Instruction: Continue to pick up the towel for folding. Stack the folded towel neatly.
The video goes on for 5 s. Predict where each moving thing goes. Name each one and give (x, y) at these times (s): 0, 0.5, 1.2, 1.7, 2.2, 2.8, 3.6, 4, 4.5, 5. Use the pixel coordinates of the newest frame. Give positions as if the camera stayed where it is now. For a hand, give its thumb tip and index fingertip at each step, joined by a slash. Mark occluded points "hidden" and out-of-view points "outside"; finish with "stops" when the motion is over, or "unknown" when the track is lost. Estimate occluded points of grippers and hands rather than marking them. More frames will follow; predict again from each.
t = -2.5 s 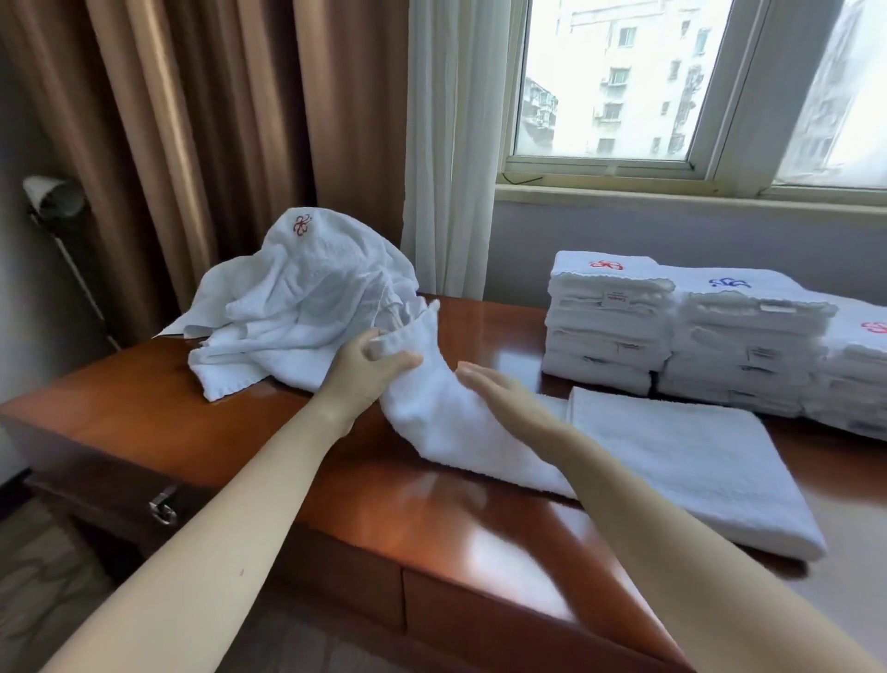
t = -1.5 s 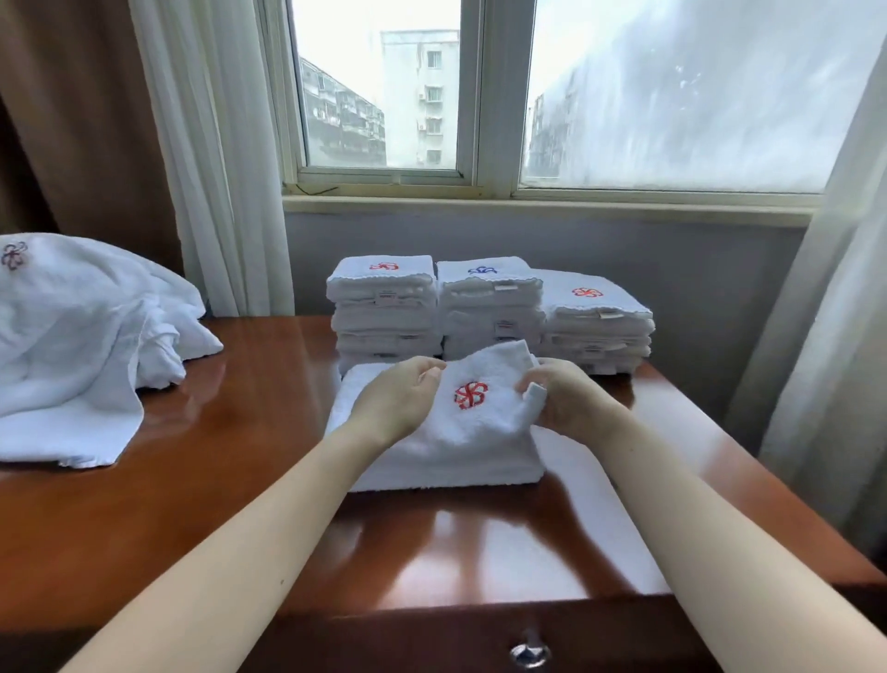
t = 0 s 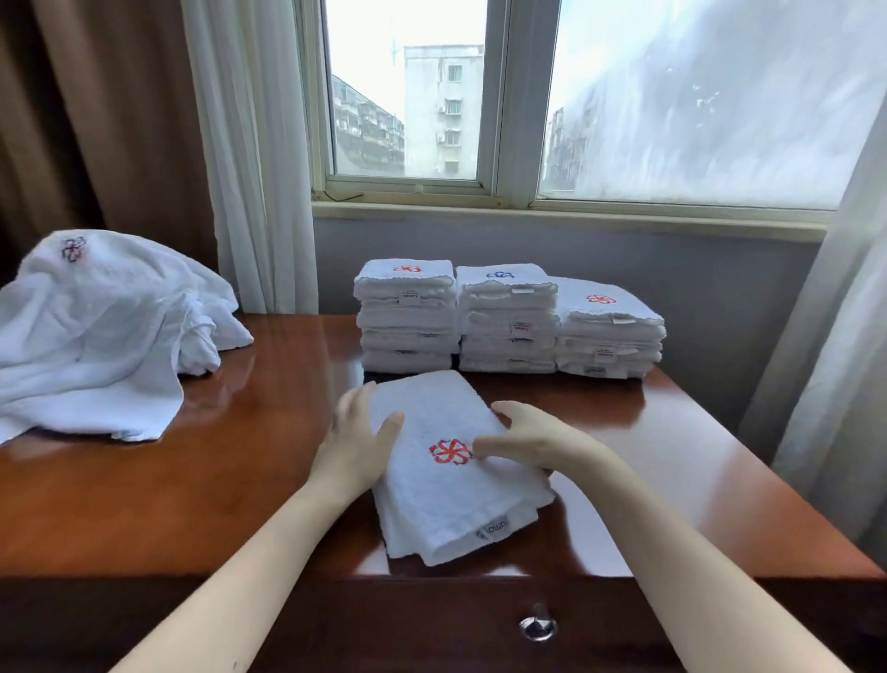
white towel with orange-red flower logo: (446, 461) (427, 493) (422, 476) (418, 517) (454, 472) (651, 263) (604, 261) (609, 253) (581, 262) (581, 262)
left hand: (397, 410)/(373, 383) (389, 430)/(358, 465) (378, 416)/(349, 408) (391, 498)/(390, 407) (399, 474)/(413, 360) (549, 312)/(571, 217) (570, 288)/(572, 273) (574, 288)/(564, 298) (491, 313)/(487, 283) (215, 337)/(199, 308)
right hand: (470, 451)/(482, 441) (469, 453)/(481, 464) (470, 436)/(486, 417) (479, 482)/(468, 410) (517, 480)/(505, 362) (669, 327)/(662, 232) (636, 296)/(625, 281) (633, 285)/(622, 280) (531, 292)/(516, 264) (272, 337)/(252, 306)

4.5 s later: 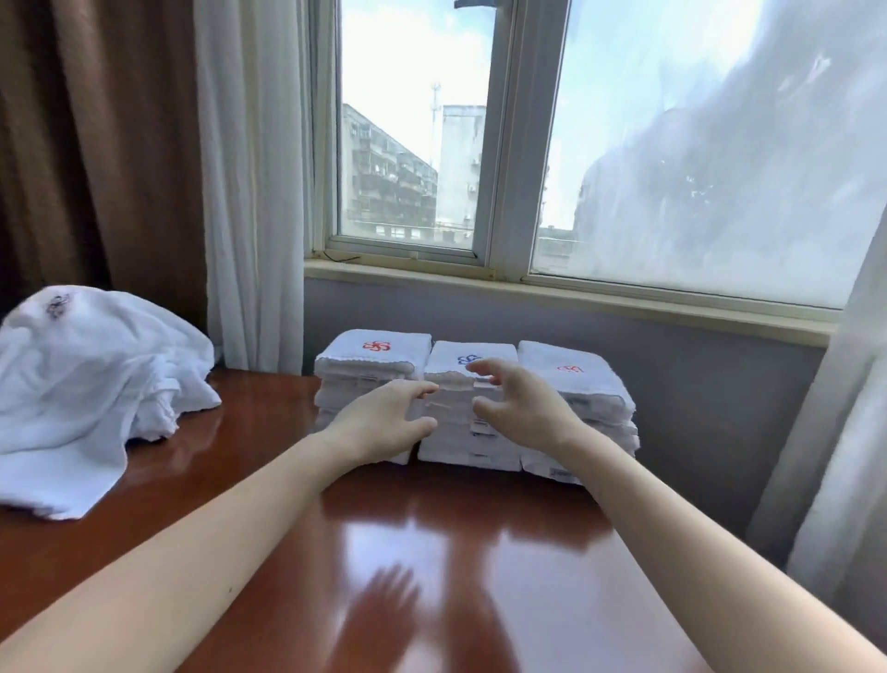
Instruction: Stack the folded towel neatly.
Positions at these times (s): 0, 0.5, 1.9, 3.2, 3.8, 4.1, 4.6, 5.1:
white towel with dark red flower logo: (69, 389) (69, 389) (46, 382) (204, 612) (231, 599) (211, 579) (263, 595) (359, 610)
left hand: (434, 417)/(438, 380) (110, 446)/(113, 404) (42, 336)/(3, 281) (173, 516)/(205, 522) (46, 552)/(101, 523) (93, 519)/(113, 522) (355, 586)/(379, 609) (412, 533)/(443, 521)
right hand: (475, 399)/(466, 364) (183, 440)/(176, 400) (93, 297)/(86, 301) (267, 512)/(236, 499) (203, 560)/(184, 551) (283, 482)/(278, 478) (454, 556)/(471, 584) (472, 519)/(477, 473)

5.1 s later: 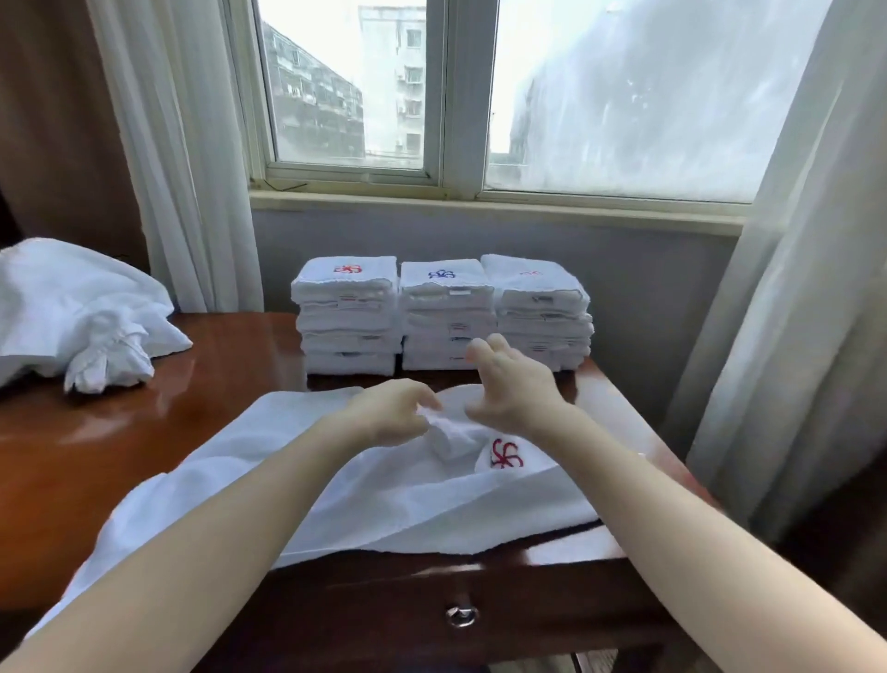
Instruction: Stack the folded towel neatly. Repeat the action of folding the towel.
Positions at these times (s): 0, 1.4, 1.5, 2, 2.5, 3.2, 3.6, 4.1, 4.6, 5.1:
white towel with dark red flower logo: (381, 486) (408, 484) (408, 485) (415, 436) (384, 454) (387, 469) (400, 466) (396, 475) (370, 478) (384, 477)
left hand: (418, 419)/(442, 408) (443, 403)/(438, 383) (443, 406)/(433, 395) (418, 319)/(415, 318) (431, 393)/(442, 383) (482, 439)/(497, 430) (425, 389)/(427, 376) (256, 435)/(243, 432) (236, 416)/(219, 422) (222, 435)/(204, 408)
right hand: (470, 398)/(468, 363) (545, 397)/(517, 371) (544, 396)/(514, 372) (532, 325)/(528, 319) (545, 376)/(534, 371) (583, 412)/(576, 423) (482, 388)/(463, 380) (306, 392)/(315, 383) (295, 369)/(305, 380) (294, 360)/(300, 396)

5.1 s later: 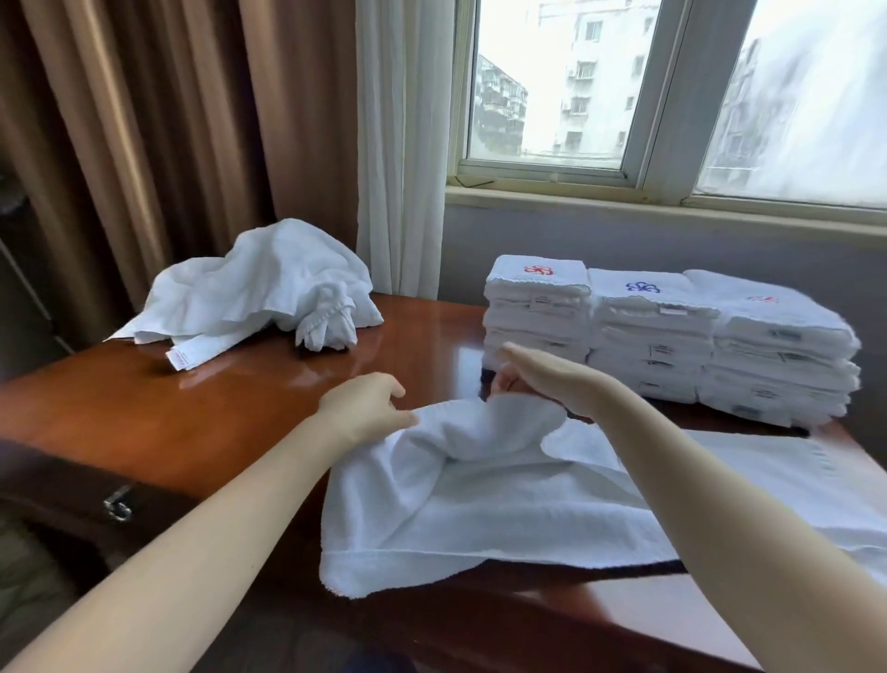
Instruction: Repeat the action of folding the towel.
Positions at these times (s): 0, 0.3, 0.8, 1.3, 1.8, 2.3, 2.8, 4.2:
white towel with dark red flower logo: (568, 500) (556, 502) (488, 457) (521, 479) (492, 496) (518, 506) (514, 504) (526, 483)
left hand: (418, 414)/(402, 385) (384, 436)/(362, 434) (320, 327)/(306, 350) (315, 374)/(328, 383) (277, 408)/(268, 391) (399, 433)/(417, 411) (379, 378)/(394, 376) (470, 386)/(468, 381)
right hand: (495, 358)/(496, 395) (481, 421)/(487, 401) (424, 271)/(413, 252) (388, 355)/(378, 359) (391, 392)/(372, 395) (474, 436)/(465, 417) (522, 411)/(512, 399) (566, 425)/(569, 394)

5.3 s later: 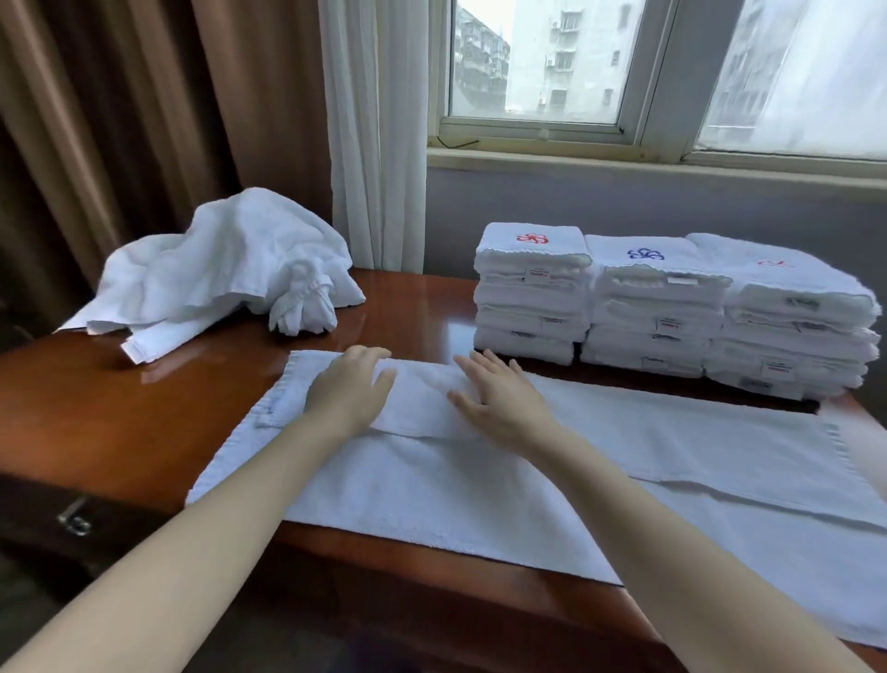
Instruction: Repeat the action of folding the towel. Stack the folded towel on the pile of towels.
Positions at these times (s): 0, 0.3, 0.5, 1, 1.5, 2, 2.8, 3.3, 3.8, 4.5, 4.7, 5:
white towel with dark red flower logo: (527, 472) (540, 463) (531, 455) (526, 450) (523, 457) (523, 457) (513, 479) (513, 426) (498, 416) (495, 429) (489, 433) (474, 440)
left hand: (389, 364)/(387, 350) (309, 376)/(302, 353) (292, 373)/(287, 351) (286, 354)/(303, 330) (360, 379)/(357, 355) (338, 436)/(350, 403) (259, 488)/(272, 487) (286, 351)/(296, 348) (346, 376)/(353, 356) (385, 401)/(405, 370) (455, 418)/(482, 393) (538, 453)/(551, 450)
right hand: (452, 386)/(456, 349) (384, 386)/(386, 358) (381, 388)/(379, 362) (378, 388)/(378, 362) (379, 394)/(387, 367) (377, 427)/(379, 402) (344, 536)/(341, 487) (444, 355)/(429, 364) (424, 380)/(432, 382) (451, 401)/(459, 404) (523, 426)/(520, 412) (641, 495)/(619, 468)

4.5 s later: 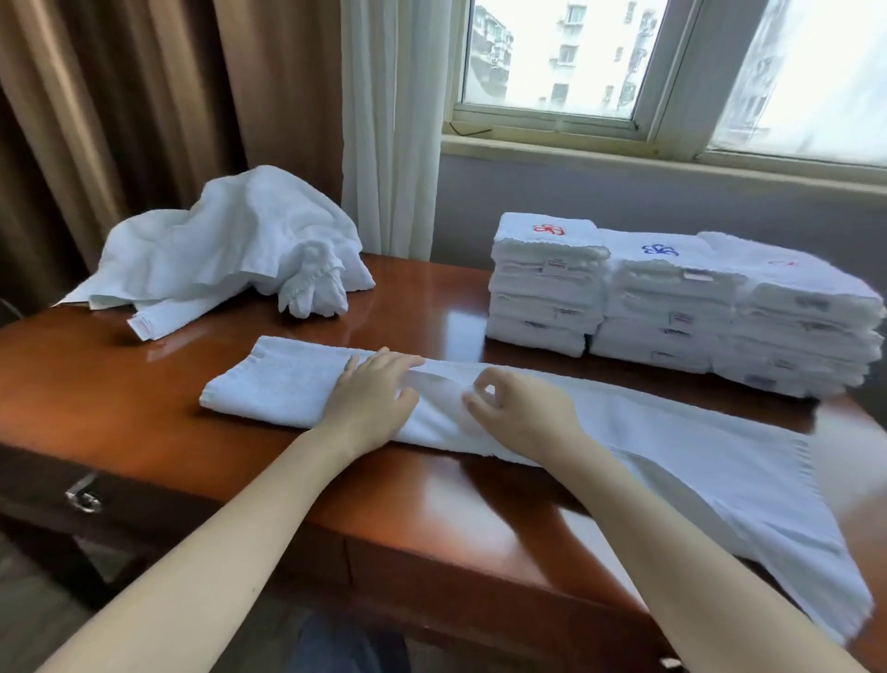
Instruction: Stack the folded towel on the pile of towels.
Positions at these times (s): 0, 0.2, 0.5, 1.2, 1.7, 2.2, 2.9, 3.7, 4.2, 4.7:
white towel with dark red flower logo: (513, 416) (509, 420) (497, 426) (525, 433) (534, 418) (515, 417) (515, 417) (515, 417) (521, 419) (523, 421)
left hand: (403, 385)/(423, 356) (476, 404)/(502, 381) (558, 440)/(570, 438) (643, 413)/(638, 419) (638, 411)/(630, 409) (630, 407)/(614, 400) (452, 377)/(457, 380) (305, 363)/(254, 348) (286, 357)/(258, 360) (290, 356)/(243, 330)
right hand: (470, 387)/(477, 391) (542, 414)/(539, 400) (660, 484)/(637, 457) outside/(861, 425) (830, 446)/(808, 437) (673, 425)/(653, 394) (489, 411)/(501, 375) (387, 396)/(391, 366) stops

